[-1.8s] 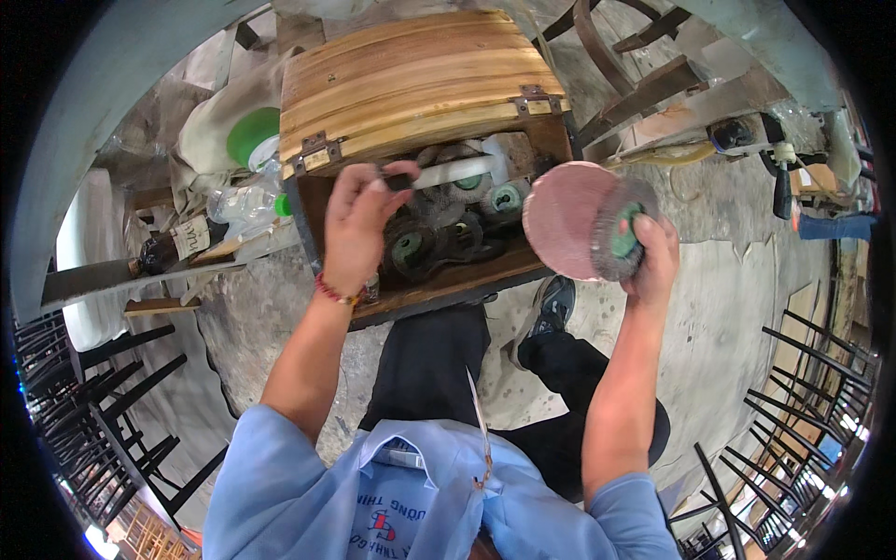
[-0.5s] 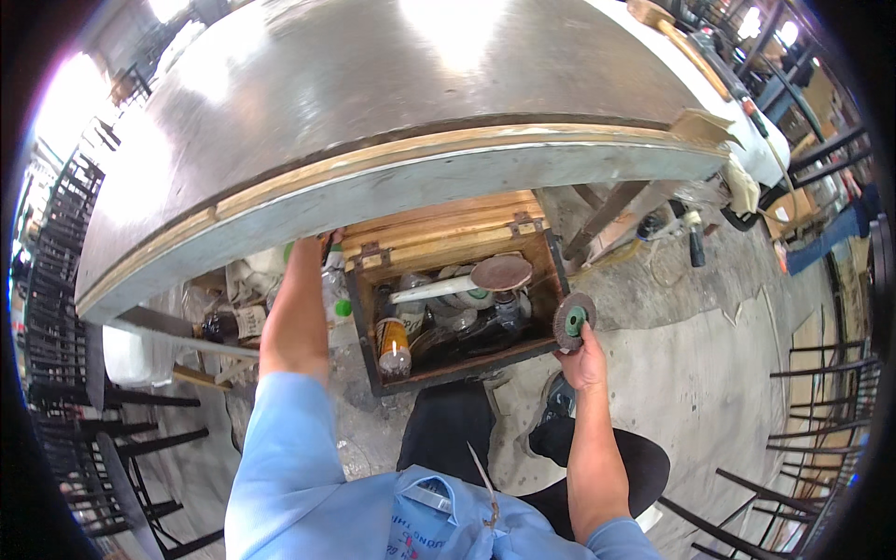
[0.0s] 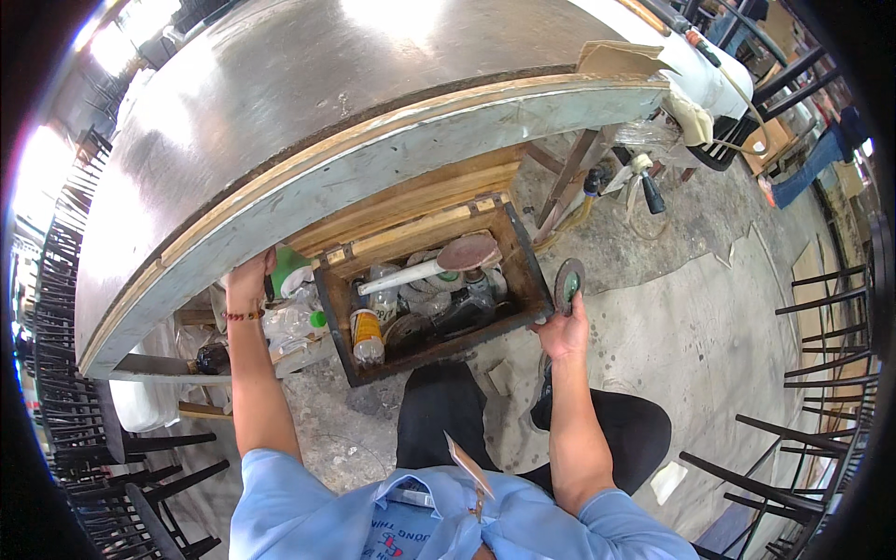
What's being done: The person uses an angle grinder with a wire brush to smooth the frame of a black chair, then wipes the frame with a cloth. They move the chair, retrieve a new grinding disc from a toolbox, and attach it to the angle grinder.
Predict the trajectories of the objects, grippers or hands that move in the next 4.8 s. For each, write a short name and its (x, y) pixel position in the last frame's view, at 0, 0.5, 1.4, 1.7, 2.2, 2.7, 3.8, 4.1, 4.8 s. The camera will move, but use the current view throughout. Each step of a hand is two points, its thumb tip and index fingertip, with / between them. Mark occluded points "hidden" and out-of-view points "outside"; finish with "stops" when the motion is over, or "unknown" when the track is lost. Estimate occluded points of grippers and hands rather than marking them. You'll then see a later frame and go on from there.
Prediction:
brown flap disc with green center: (568, 286) (571, 267) (560, 302) (616, 342) (693, 219) (703, 64) (700, 46) stops
wooden toolbox with hinged lid: (427, 273) (429, 274) (456, 281) (446, 297) (588, 169) (588, 169) hidden hidden hidden
small black grinder wrench: hidden hidden (341, 408) (359, 415) (431, 440) (742, 460) (669, 20) (649, 20) (643, 9)
gray corded angle grinder: (682, 25) (682, 25) (682, 25) (682, 25) (682, 25) (682, 25) (647, 40) (643, 44) (638, 48)
left hand: (274, 236)/(274, 241) (320, 364)/(310, 325) (339, 329)/(335, 343) (345, 330)/(333, 349) (555, 450)/(535, 450) (726, 262)/(678, 250) outside/(609, 5) outside/(599, 9) (632, 5)/(619, 22)
right hand: (580, 291)/(555, 278) (581, 277)/(549, 266) (574, 308)/(557, 301) (632, 343)/(615, 346) (723, 224)/(700, 231) (713, 64)/(706, 69) (673, 19)/(669, 25) (654, 15)/(645, 24) (653, 12)/(646, 14)

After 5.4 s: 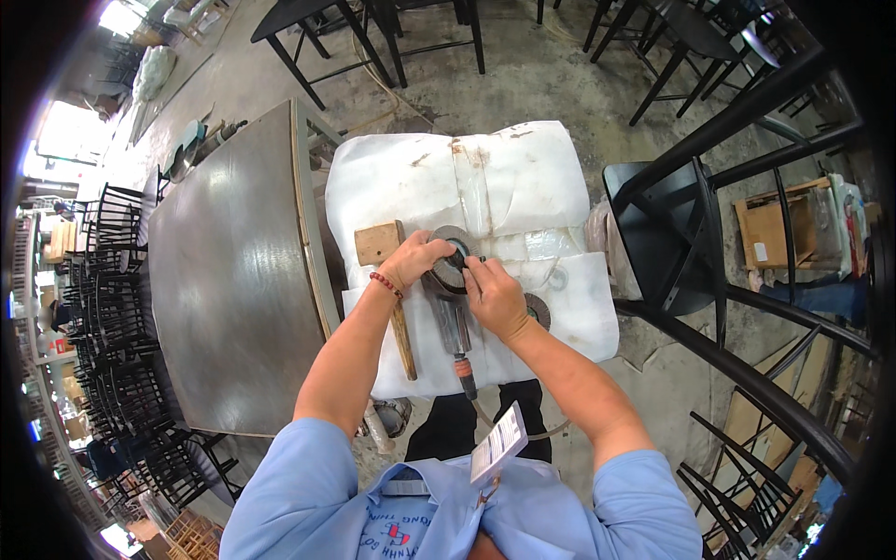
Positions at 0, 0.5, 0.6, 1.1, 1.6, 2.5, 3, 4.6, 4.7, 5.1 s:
small black grinder wrench: (461, 260) (452, 262) (449, 264) (497, 218) (460, 247) (469, 260) (462, 255) (484, 263) (485, 263) (489, 231)
gray corded angle grinder: (451, 308) (456, 308) (454, 310) (457, 309) (466, 305) (468, 300) (468, 300) (469, 307) (470, 307) (472, 298)
left hand: (445, 254)/(449, 250) (439, 249)/(447, 256) (437, 249)/(447, 257) (434, 236)/(453, 258) (439, 225)/(454, 245) (432, 224)/(452, 234) (430, 223)/(451, 234) (441, 234)/(465, 247) (444, 232)/(467, 246) (453, 231)/(473, 228)
right hand: (468, 275)/(469, 261) (463, 278)/(459, 262) (465, 277)/(458, 261) (481, 239)/(487, 216) (451, 256)/(470, 254) (477, 271)/(468, 255) (472, 263)/(460, 252) (479, 268)/(496, 277) (481, 265)/(498, 273) (491, 237)/(497, 221)

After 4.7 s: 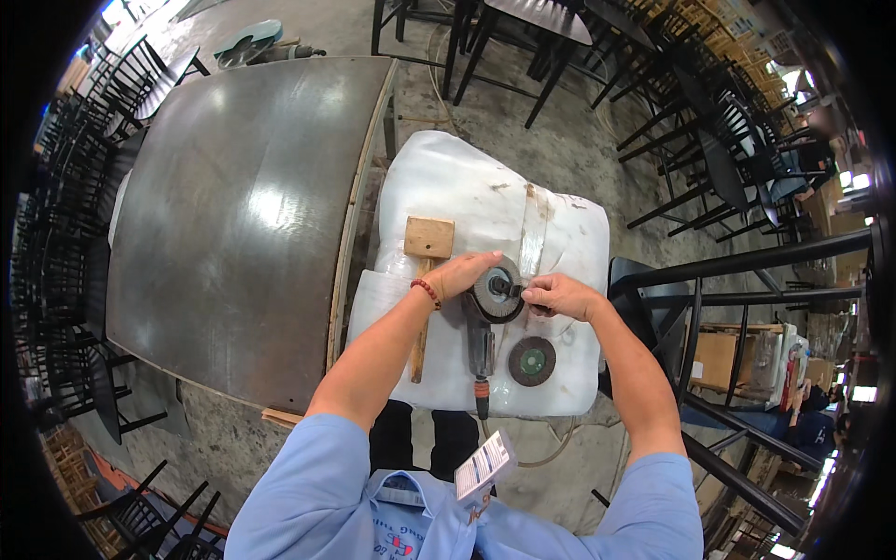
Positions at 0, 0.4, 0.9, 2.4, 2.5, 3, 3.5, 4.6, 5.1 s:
small black grinder wrench: (521, 293) (527, 267) hidden (543, 264) stops
left hand: (500, 252)/(503, 271) (505, 254)/(513, 259) (516, 276)/(522, 269) (495, 262)/(488, 277) (493, 264)/(484, 283) (491, 263)/(484, 280) (491, 266)/(480, 285) (501, 275)/(504, 273) (494, 273)/(501, 272)
right hand: (521, 294)/(524, 306) (531, 273)/(535, 261) (547, 277)/(548, 257) (495, 299)/(504, 291) (493, 298)/(501, 289) (492, 301)/(502, 293) (490, 297)/(500, 287) (504, 293)/(510, 304) (499, 295)/(507, 299)

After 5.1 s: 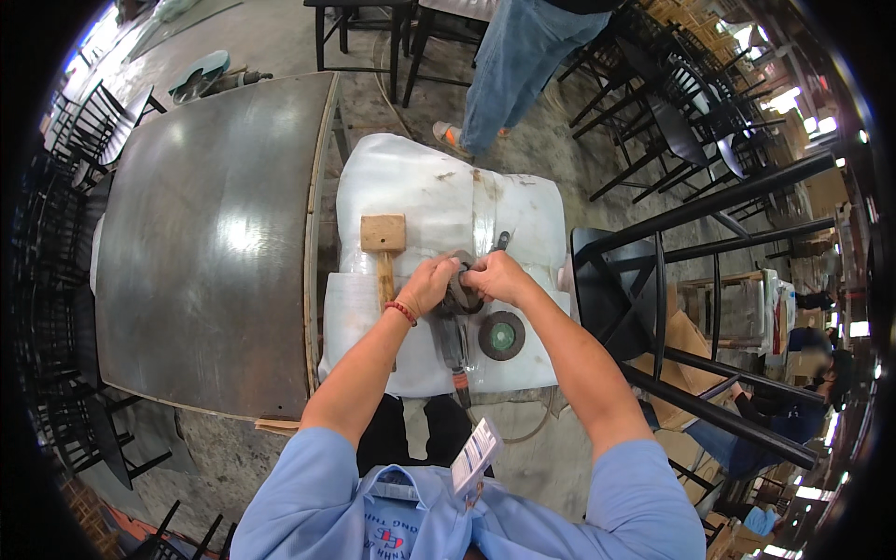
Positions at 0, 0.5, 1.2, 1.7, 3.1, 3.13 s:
left hand: (453, 262)/(461, 261) (451, 262)/(460, 257) (442, 256)/(441, 272) (438, 254)/(434, 270) (448, 264)/(459, 250) (448, 264)/(459, 250)

